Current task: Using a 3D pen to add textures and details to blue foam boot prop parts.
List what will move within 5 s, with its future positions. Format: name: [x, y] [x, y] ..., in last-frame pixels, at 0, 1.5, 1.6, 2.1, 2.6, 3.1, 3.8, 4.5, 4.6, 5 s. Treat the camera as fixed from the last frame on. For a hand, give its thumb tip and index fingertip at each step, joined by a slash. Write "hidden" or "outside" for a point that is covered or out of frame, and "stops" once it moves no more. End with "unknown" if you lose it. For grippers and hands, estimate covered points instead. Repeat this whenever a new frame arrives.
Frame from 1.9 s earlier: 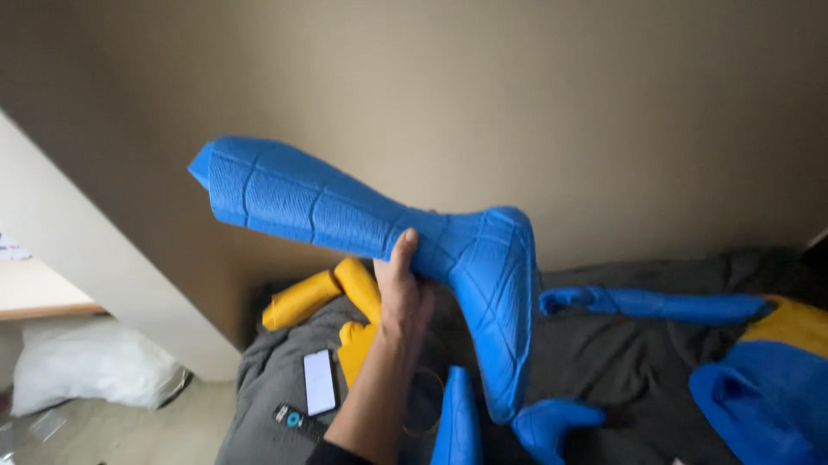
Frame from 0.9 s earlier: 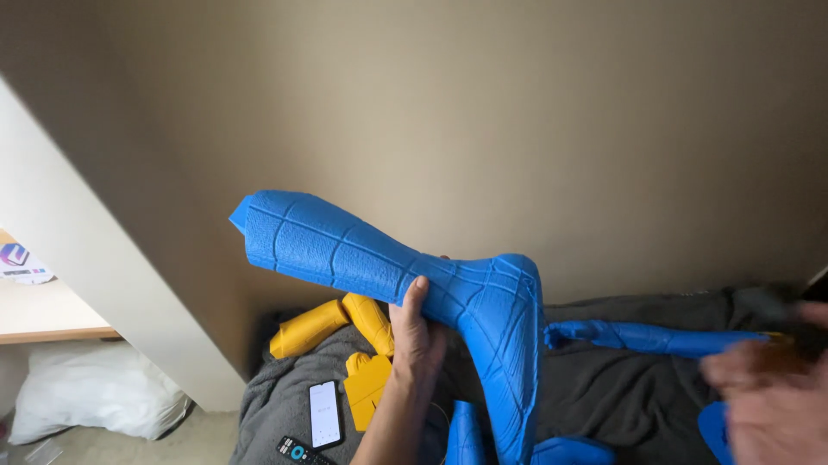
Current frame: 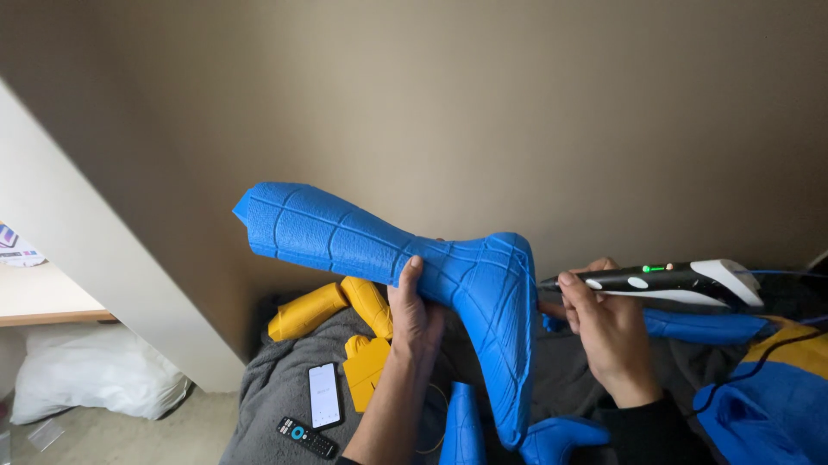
blue textured boot prop: [409, 253] [412, 207] [412, 210] stops
black and white 3D pen: [660, 283] [675, 249] [675, 254] [674, 262] [672, 269] [670, 273] [676, 279] [665, 290] [659, 293] [647, 302]
left hand: [417, 259]/[416, 244] [429, 216]/[433, 199] [430, 217]/[435, 201] [433, 225]/[434, 207] [435, 226]/[435, 208] [436, 223]/[435, 207] stops
right hand: [566, 277]/[581, 296] [579, 236]/[589, 242] [577, 238]/[589, 248] [575, 243]/[586, 252] [577, 249]/[589, 258] [573, 264]/[594, 274] [579, 261]/[596, 269] [571, 278]/[586, 285] [567, 281]/[582, 285] [559, 285]/[575, 293]

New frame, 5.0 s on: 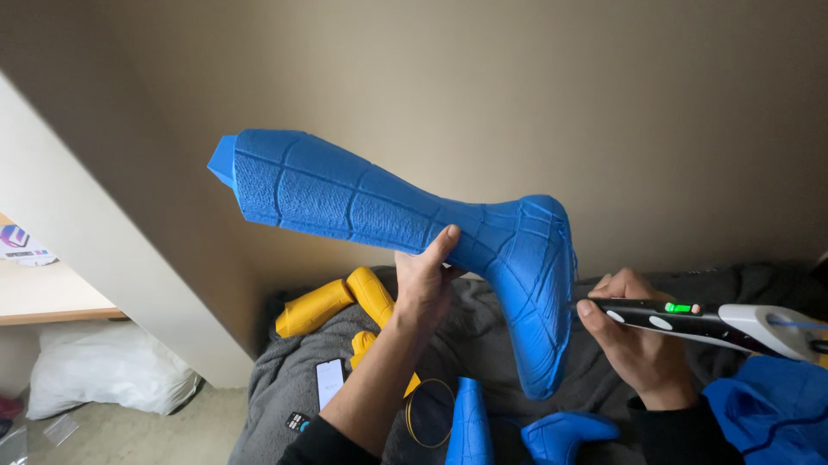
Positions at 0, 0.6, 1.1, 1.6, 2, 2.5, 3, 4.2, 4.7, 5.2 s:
black and white 3D pen: [681, 320] [694, 329] [688, 339] [689, 336] [692, 325] [690, 328] [692, 337] [682, 314] [678, 314] [683, 321]
left hand: [453, 230]/[444, 214] [455, 225]/[446, 217] [453, 226]/[440, 218] [452, 225]/[439, 218] [458, 226]/[443, 220] [460, 226]/[446, 220] [458, 226]/[444, 220] [465, 229]/[449, 222] [480, 230]/[457, 218] [489, 230]/[463, 217]
right hand: [582, 300]/[598, 307] [587, 311]/[603, 315] [583, 321]/[599, 327] [583, 322]/[594, 328] [588, 303]/[602, 314] [589, 299]/[606, 312] [588, 317]/[602, 328] [588, 294]/[603, 306] [591, 292]/[604, 299] [596, 296]/[611, 307]

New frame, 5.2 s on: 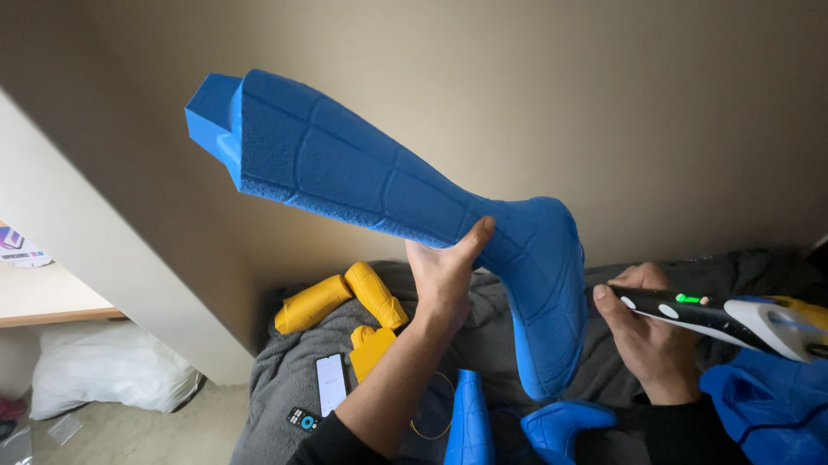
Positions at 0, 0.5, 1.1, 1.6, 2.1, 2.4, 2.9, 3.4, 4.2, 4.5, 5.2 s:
blue textured boot prop: [435, 207] [437, 211] [437, 210] [438, 206] [433, 201] [436, 197] [430, 201] [429, 202] [418, 216] [415, 218] [409, 221]
black and white 3D pen: [688, 314] [709, 328] [702, 344] [726, 346] [717, 343] [715, 348] [718, 346] [715, 340] [743, 328] [740, 343] [735, 356]
left hand: [490, 221]/[463, 207] [486, 218]/[454, 203] [482, 215]/[436, 198] [483, 234]/[445, 207] [482, 227]/[421, 190] [485, 226]/[440, 201] [480, 224]/[419, 189] [483, 226]/[423, 192] [478, 238]/[451, 218] [470, 238]/[443, 220] [456, 231]/[431, 220]
right hand: [599, 288]/[614, 299] [606, 307]/[626, 321] [597, 324]/[610, 332] [616, 319]/[636, 331] [611, 321]/[624, 330] [610, 323]/[622, 332] [611, 327]/[623, 333] [609, 330]/[619, 336] [629, 308]/[643, 318] [627, 317]/[640, 324] [622, 337]/[636, 345]

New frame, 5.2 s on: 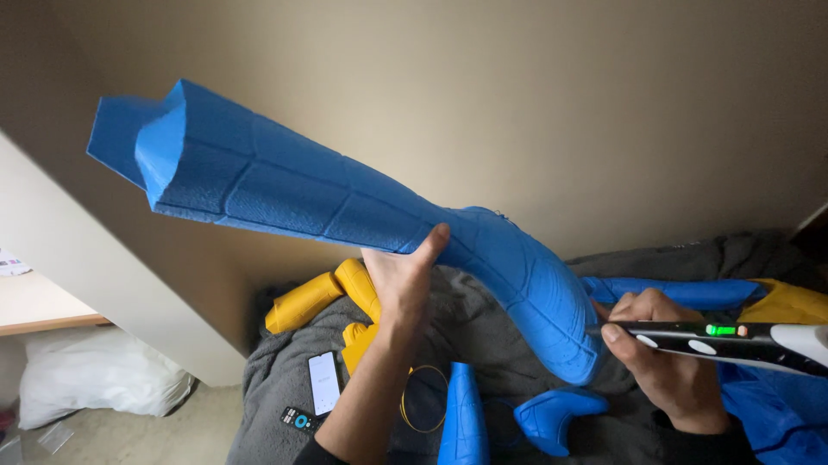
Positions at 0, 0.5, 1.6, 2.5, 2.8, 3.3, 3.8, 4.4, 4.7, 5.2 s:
black and white 3D pen: [721, 342] [716, 338] [732, 336] [723, 329] [713, 319] [701, 320] [693, 323] [694, 313] [688, 310] [691, 317]
left hand: [444, 226]/[419, 216] [447, 229]/[422, 215] [452, 233]/[425, 217] [444, 229]/[404, 212] [447, 233]/[403, 215] [439, 237]/[389, 219] [441, 237]/[387, 220] [442, 242]/[400, 224] [443, 243]/[408, 231] [440, 243]/[406, 229]
right hand: [610, 327]/[625, 335] [607, 326]/[619, 333] [617, 314]/[636, 323] [612, 324]/[629, 335] [607, 317]/[623, 328] [600, 312]/[617, 322] [595, 327]/[612, 335] [596, 309]/[610, 315] [594, 298]/[608, 308] [597, 316]/[611, 325]

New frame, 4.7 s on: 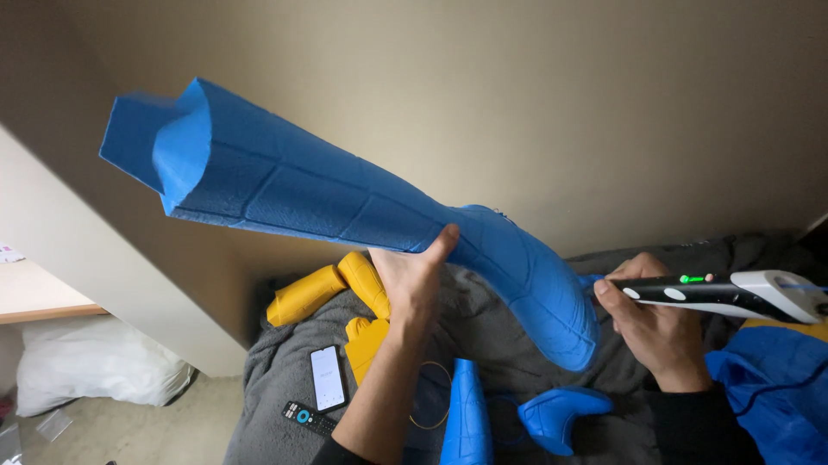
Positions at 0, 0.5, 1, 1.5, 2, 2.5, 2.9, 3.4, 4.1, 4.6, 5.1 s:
blue textured boot prop: [401, 216] [400, 216] [402, 220] [397, 223] [398, 226] [397, 228] [397, 228] [397, 229] [400, 232] [406, 241] [409, 293]
black and white 3D pen: [692, 293] [695, 299] [699, 296] [706, 295] [705, 296] [706, 300] [705, 302] [706, 304] [705, 318] [707, 312] [685, 363]
left hand: [453, 228]/[418, 215] [450, 227]/[416, 213] [454, 232]/[421, 217] [449, 235]/[416, 217] [452, 240]/[419, 220] [453, 244]/[422, 223] [453, 244]/[426, 225] [453, 248]/[426, 229] [456, 247]/[429, 231] [455, 256]/[426, 237] [460, 311]/[433, 290]
right hand: [600, 282]/[613, 293] [602, 300]/[616, 309] [603, 292]/[618, 300] [606, 289]/[616, 298] [606, 282]/[618, 295] [605, 288]/[619, 298] [605, 297]/[618, 303] [604, 293]/[615, 301] [605, 315]/[619, 322] [609, 308]/[625, 317] [618, 365]/[619, 367]

